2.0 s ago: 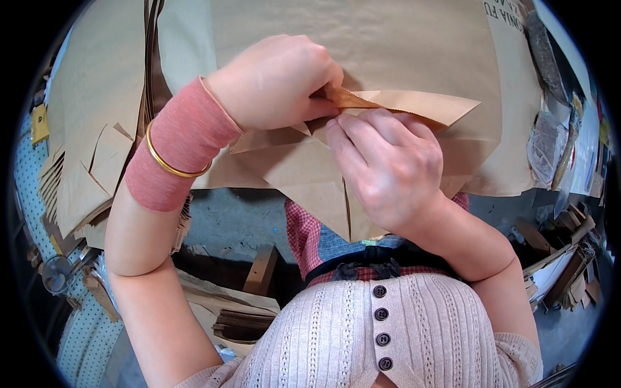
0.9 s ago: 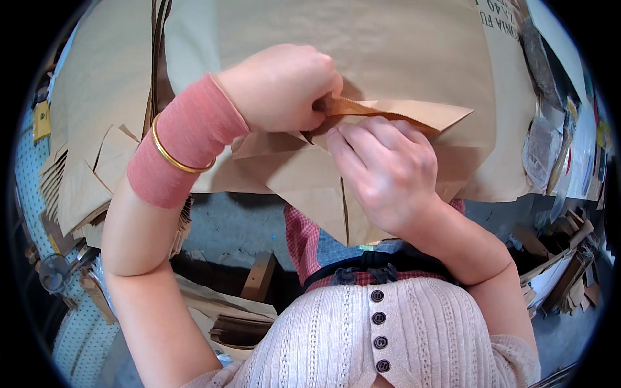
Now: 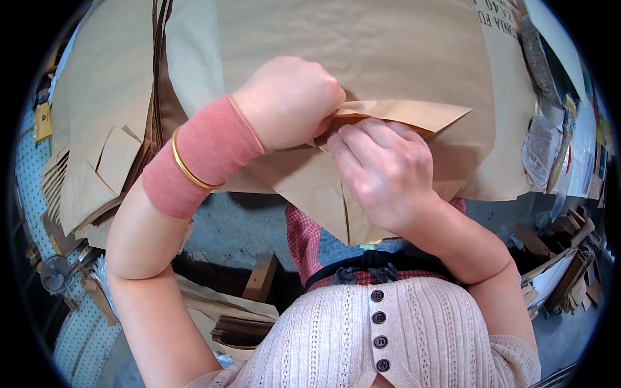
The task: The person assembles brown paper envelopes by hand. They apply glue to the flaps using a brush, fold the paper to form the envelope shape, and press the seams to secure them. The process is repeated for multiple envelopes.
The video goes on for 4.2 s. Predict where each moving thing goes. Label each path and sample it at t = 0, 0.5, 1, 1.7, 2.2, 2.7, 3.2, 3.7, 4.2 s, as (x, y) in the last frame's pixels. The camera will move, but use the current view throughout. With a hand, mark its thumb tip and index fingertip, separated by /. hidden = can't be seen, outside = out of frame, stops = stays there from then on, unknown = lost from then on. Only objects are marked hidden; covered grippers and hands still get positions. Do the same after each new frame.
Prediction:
left hand: (320, 117)/(310, 114) (318, 115)/(313, 109) (323, 115)/(313, 109) (321, 123)/(312, 117) (320, 108)/(308, 97) stops
right hand: (348, 164)/(346, 151) (344, 169)/(343, 148) (359, 165)/(351, 137) (353, 164)/(349, 146) (349, 158)/(346, 141) (354, 158)/(346, 135) stops

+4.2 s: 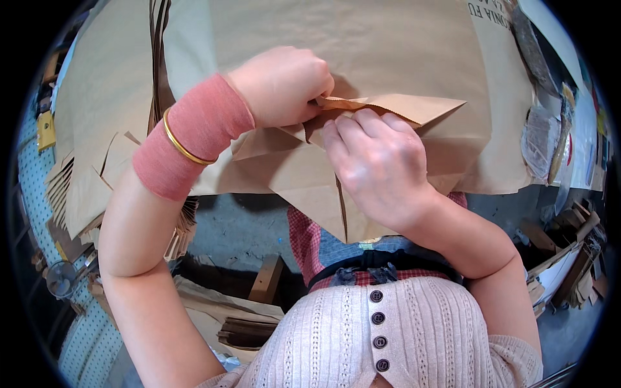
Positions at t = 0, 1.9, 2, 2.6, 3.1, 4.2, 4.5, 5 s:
brown paper envelope: (351, 78) (353, 78) (353, 78) (382, 64) (354, 64) (360, 28) outside outside
wooden-handled glue brush: (562, 144) (562, 144) (562, 144) (562, 144) (562, 144) (562, 144) (564, 127) (575, 89)
left hand: (311, 107)/(300, 102) (307, 99)/(303, 96) (308, 100)/(302, 97) (344, 75)/(343, 64) (357, 154)/(350, 156) (312, 122)/(300, 109) (319, 163)/(317, 128) (302, 171)/(290, 92)
right hand: (347, 153)/(339, 130) (348, 158)/(339, 137) (348, 160)/(339, 138) (351, 180)/(347, 151) (418, 170)/(410, 123) (432, 83)/(429, 71) (558, 154)/(555, 135) (577, 81)/(572, 82)

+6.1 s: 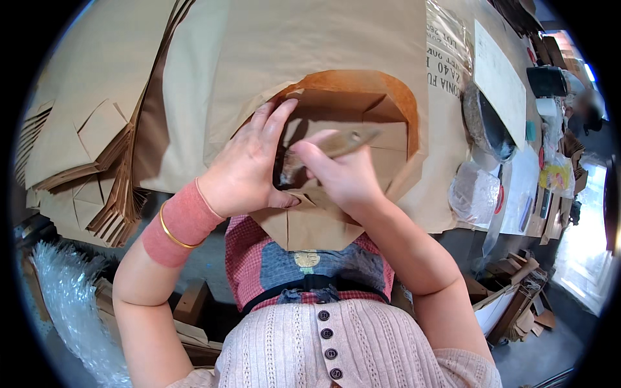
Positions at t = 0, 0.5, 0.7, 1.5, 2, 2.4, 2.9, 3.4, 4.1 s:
brown paper envelope: (318, 87) (323, 93) (315, 92) (321, 103) (327, 102) (320, 101) (305, 110) (320, 108) (314, 108)
wooden-handled glue brush: (325, 152) (447, 169) (342, 155) (330, 152) (434, 115) (376, 96) (365, 105) (391, 204) (289, 181)
left hand: (288, 194)/(292, 99) (267, 193)/(268, 146) (266, 193)/(260, 156) (279, 126)/(267, 123) (290, 127)/(290, 131) (262, 125)/(256, 89) (288, 178)/(281, 129) (282, 136)/(288, 95) (280, 114)/(288, 96)
right hand: (307, 141)/(304, 146) (449, 161)/(442, 162) (359, 170)/(341, 151) (325, 150)/(324, 153) (456, 128)/(444, 112) (406, 109)/(386, 93) (395, 108)/(378, 95) (390, 208)/(387, 193) (305, 206)/(291, 191)

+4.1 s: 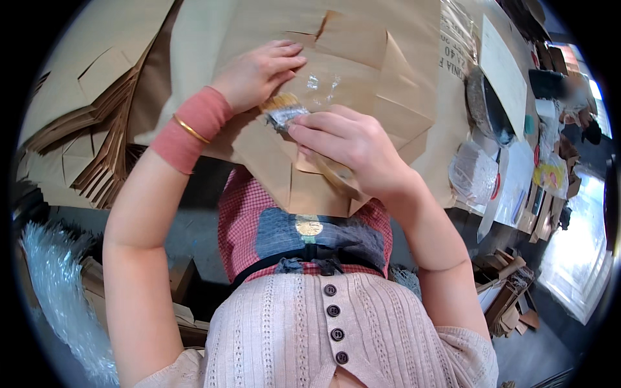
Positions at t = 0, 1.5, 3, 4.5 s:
brown paper envelope: (325, 73) (330, 55) (329, 45) (327, 70)
wooden-handled glue brush: (303, 131) (407, 49) (492, 159) (492, 159)
left hand: (290, 75)/(300, 59) (286, 83)/(302, 64) (266, 49)/(273, 35) (287, 86)/(269, 86)
right hand: (315, 161)/(304, 142) (403, 44)/(404, 48) (396, 85)/(397, 83) (374, 111)/(384, 120)

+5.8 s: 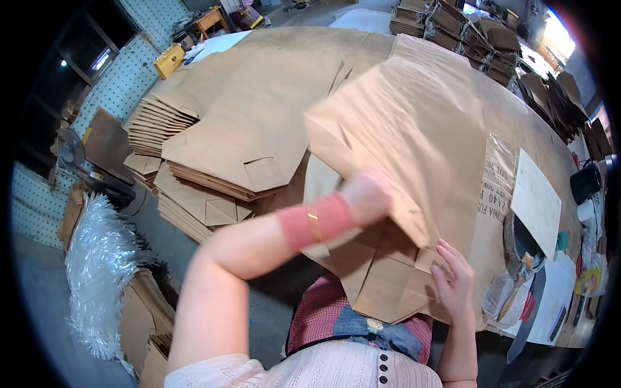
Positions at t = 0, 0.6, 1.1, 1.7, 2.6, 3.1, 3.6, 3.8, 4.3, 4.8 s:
brown paper envelope: (403, 141) (275, 130) stops
brown paper envelope: (393, 272) (412, 193) (403, 211) (403, 219) (408, 224) (400, 220) stops
left hand: (373, 202)/(371, 198) (220, 171)/(233, 153) (349, 220)/(349, 214) (355, 266)/(357, 217) (364, 223)/(379, 213) (368, 222)/(378, 218) (373, 224)/(379, 222) stops
right hand: (434, 268)/(437, 247) (442, 265)/(444, 252) (436, 256)/(443, 252) (403, 288)/(428, 252) (376, 237)/(381, 235) (377, 230)/(378, 232) (405, 245)/(408, 231) (401, 245)/(404, 231) (402, 243)/(407, 230) (406, 242)/(413, 229)

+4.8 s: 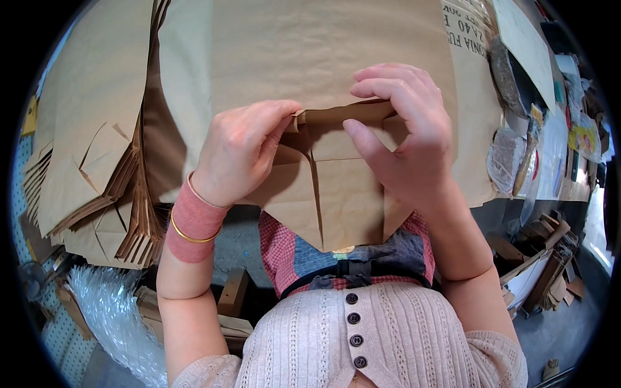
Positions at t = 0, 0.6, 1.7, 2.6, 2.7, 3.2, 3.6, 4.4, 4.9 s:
left hand: (285, 121)/(296, 108) (285, 121)/(295, 110) (285, 129)/(293, 119) (287, 124)/(295, 119) (286, 123)/(296, 117) (287, 125)/(309, 116) (283, 116)/(295, 114) stops
right hand: (356, 122)/(360, 98) (355, 123)/(363, 101) (313, 119)/(320, 121) (319, 130)/(317, 126) (319, 129)/(317, 124) (327, 132)/(324, 126) (316, 122)/(322, 124) (300, 127)/(309, 123) (300, 126)/(309, 127)

